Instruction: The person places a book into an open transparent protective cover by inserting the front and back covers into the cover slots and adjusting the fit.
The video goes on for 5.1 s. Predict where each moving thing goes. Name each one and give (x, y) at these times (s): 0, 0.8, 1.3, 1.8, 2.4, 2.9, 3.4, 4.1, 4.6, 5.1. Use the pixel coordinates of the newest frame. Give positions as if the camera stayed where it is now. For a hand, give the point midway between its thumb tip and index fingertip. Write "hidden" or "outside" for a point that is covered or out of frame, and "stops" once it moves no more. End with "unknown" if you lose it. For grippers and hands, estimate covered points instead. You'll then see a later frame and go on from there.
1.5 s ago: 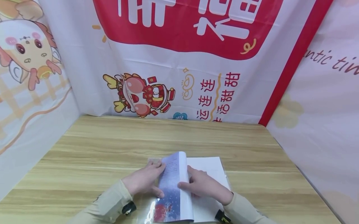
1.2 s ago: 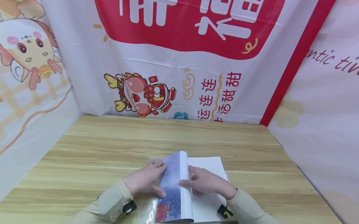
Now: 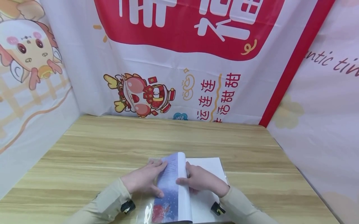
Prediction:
right hand: (177, 175) (176, 170) (177, 170) (177, 170) (176, 172) (177, 171) (177, 171) (177, 167) stops

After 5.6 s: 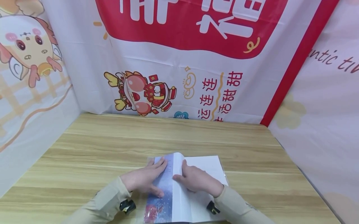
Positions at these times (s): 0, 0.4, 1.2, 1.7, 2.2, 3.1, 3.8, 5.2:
right hand: (177, 167) (177, 168) (177, 171) (177, 171) (177, 172) stops

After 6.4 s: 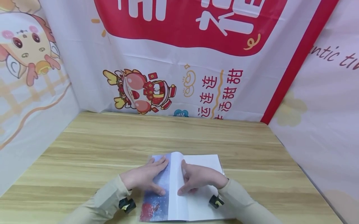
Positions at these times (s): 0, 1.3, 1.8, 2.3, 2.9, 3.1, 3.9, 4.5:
right hand: (178, 174) (177, 175) (178, 179) (178, 178) (178, 183) (177, 182) (176, 178) (177, 174)

